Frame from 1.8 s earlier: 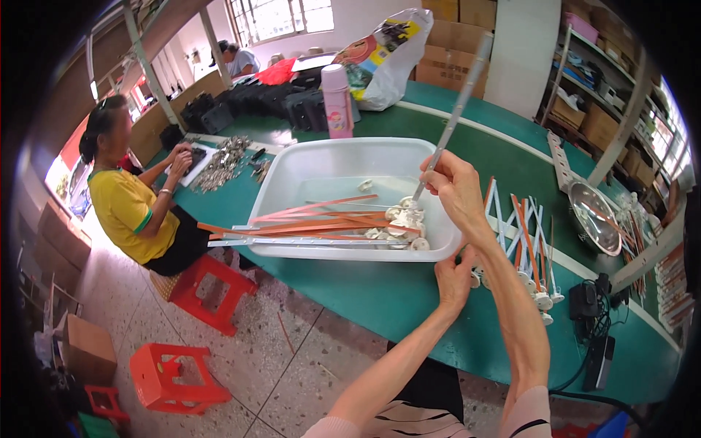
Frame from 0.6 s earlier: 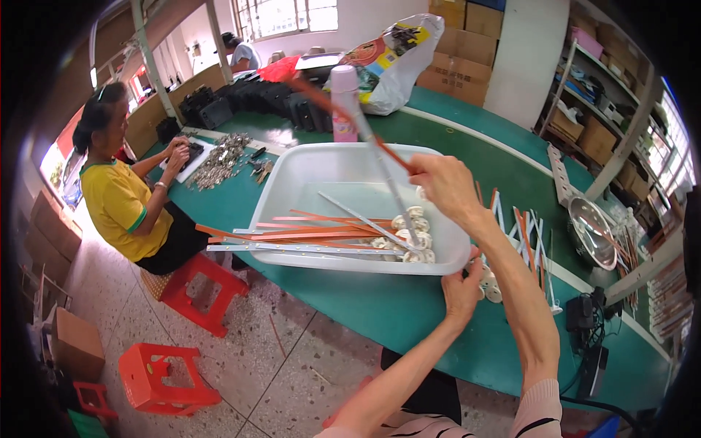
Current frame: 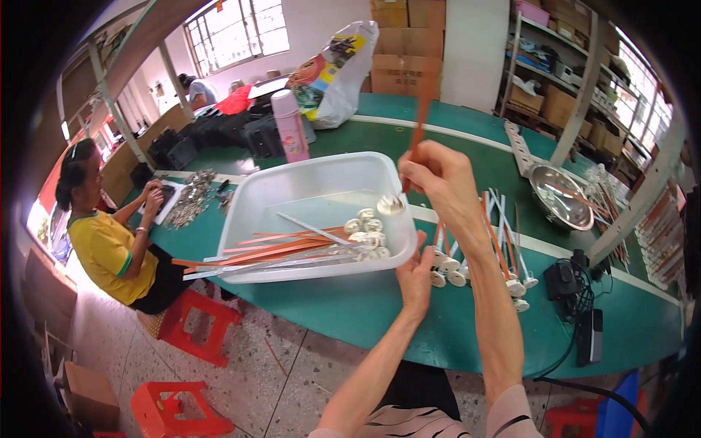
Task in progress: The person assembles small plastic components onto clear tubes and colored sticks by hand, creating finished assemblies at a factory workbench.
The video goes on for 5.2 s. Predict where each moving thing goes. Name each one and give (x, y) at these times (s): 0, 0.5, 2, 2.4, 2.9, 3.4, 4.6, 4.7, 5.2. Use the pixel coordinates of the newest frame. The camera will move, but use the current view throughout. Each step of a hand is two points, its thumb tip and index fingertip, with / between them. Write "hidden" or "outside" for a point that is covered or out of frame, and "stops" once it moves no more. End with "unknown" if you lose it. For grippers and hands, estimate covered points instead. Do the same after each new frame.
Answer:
LED strip with white round cap: (423, 109) (517, 178) (524, 205) (527, 210) (520, 212) (525, 210) (518, 200) (516, 194) (508, 191)
left hand: (428, 249)/(421, 234) (427, 248)/(421, 233) (450, 259)/(438, 233) (453, 261)/(442, 233) (446, 256)/(437, 232) (449, 253)/(446, 229) (443, 254)/(447, 237) (444, 254)/(447, 237) (441, 257)/(443, 242)
right hand: (406, 167)/(404, 166) (474, 213)/(470, 218) (476, 233)/(468, 222) (483, 227)/(476, 219) (485, 226)/(476, 218) (477, 227)/(471, 218) (473, 228)/(467, 222) (470, 229)/(465, 224) (465, 233)/(460, 228)

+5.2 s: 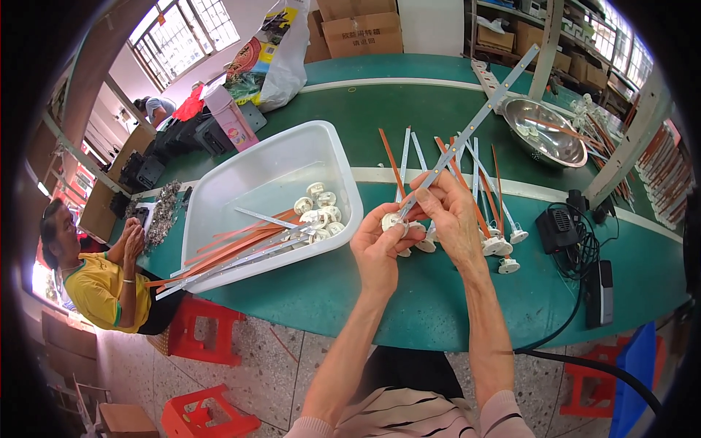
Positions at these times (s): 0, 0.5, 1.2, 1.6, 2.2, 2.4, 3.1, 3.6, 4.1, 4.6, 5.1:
LED strip with white round cap: (467, 132) (450, 121) (472, 126) (470, 126) (490, 144) (505, 156) (490, 144) (469, 123) (461, 103) (463, 115) (445, 111)
right hand: (420, 192)/(414, 187) (414, 197)/(407, 195) (413, 201)/(407, 200) (411, 206)/(406, 204) (412, 212)/(410, 207) (413, 212)/(410, 206) (409, 212)/(404, 210) (409, 213)/(409, 210) (414, 212)/(416, 205) (409, 218)/(410, 211) (401, 218)/(410, 219)

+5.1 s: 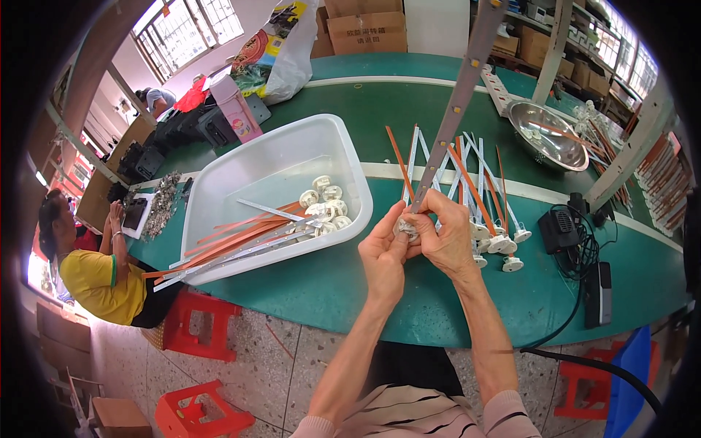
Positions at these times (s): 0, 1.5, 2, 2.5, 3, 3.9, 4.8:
LED strip with white round cap: (456, 109) (473, 186) hidden hidden hidden hidden hidden
LED strip with white round cap: hidden hidden (269, 209) (237, 165) (238, 205) (243, 185) (254, 190)
left hand: (404, 229)/(404, 203) (403, 216)/(383, 200) (416, 222)/(396, 209) (406, 218)/(392, 205) (403, 226)/(394, 210) (317, 212)/(326, 200) (324, 246)/(320, 235)
right hand: (410, 213)/(419, 214) (469, 179)/(473, 178) (324, 207)/(322, 200) (333, 176)/(329, 170) (333, 181)/(330, 177) (334, 196)/(328, 190) (344, 208)/(338, 197)

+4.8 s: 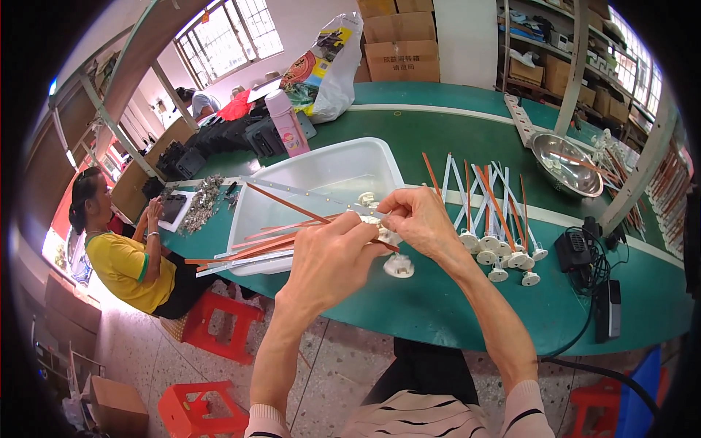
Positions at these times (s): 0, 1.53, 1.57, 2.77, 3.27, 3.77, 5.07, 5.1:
LED strip with white round cap: (312, 196) (513, 169) (514, 170) (530, 183) (539, 188) (539, 204) (536, 185) (536, 185)
left hand: (375, 247)/(372, 237) (448, 258)/(423, 218) (448, 255)/(423, 217) (446, 242)/(434, 212) (438, 233)/(441, 211) (447, 240)/(452, 217) (449, 244)/(450, 232) (449, 244)/(450, 232)
right hand: (390, 219)/(385, 210) (453, 213)/(453, 206) (453, 213)/(454, 205) (462, 209)/(461, 199) (464, 217)/(468, 207) (469, 220)/(470, 213) (462, 224)/(465, 224) (462, 224)/(465, 224)

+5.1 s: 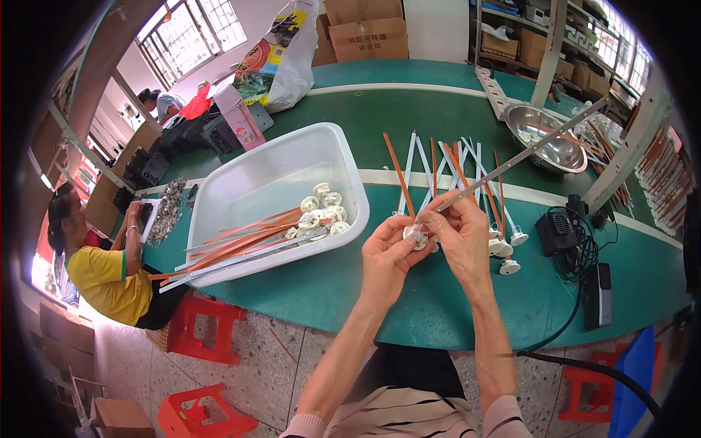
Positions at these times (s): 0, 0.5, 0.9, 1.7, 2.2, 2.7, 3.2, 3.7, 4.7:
LED strip with white round cap: (510, 163) (502, 162) (496, 171) (496, 170) (503, 171) (498, 170) (504, 174) (504, 184) (491, 165)
left hand: (412, 235)/(413, 222) (407, 237)/(404, 224) (406, 238)/(403, 220) (406, 237)/(406, 222) (407, 241)/(406, 219) (405, 239)/(404, 218) (403, 240)/(401, 218) (400, 241)/(398, 220) (397, 241)/(387, 214)
right hand: (424, 213)/(428, 213) (422, 215)/(424, 215) (423, 211)/(426, 213) (420, 215)/(421, 216) (415, 226)/(415, 222) (408, 230)/(409, 224) (407, 230)/(409, 224) (401, 231)/(405, 231) (405, 231)/(407, 231)

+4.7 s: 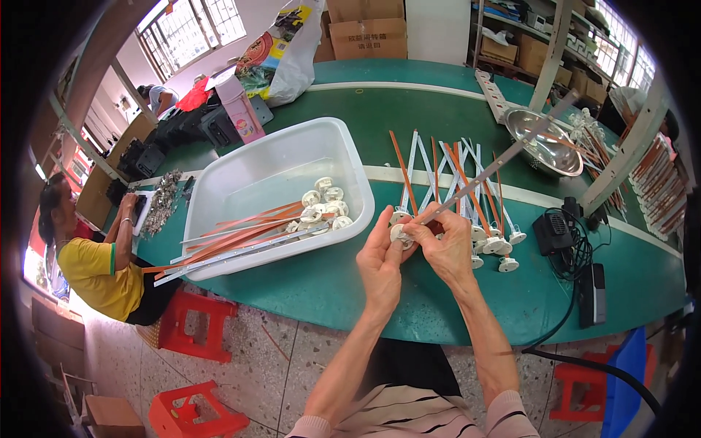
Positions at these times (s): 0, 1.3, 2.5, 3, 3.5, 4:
LED strip with white round cap: (495, 165) (501, 191) (465, 188) hidden hidden hidden
LED strip with white round cap: (241, 230) (241, 230) (241, 230) (244, 229) (357, 69) (472, 130)
left hand: (400, 236)/(391, 209) (396, 238)/(388, 213) (391, 232)/(391, 221) (395, 234)/(401, 232) (394, 232)/(395, 221) (409, 239)/(394, 213)
right hand: (409, 227)/(411, 226) (410, 229)/(410, 228) (453, 174)/(459, 167) (306, 219)/(302, 206) (355, 167)/(358, 167) (404, 204)/(406, 199)

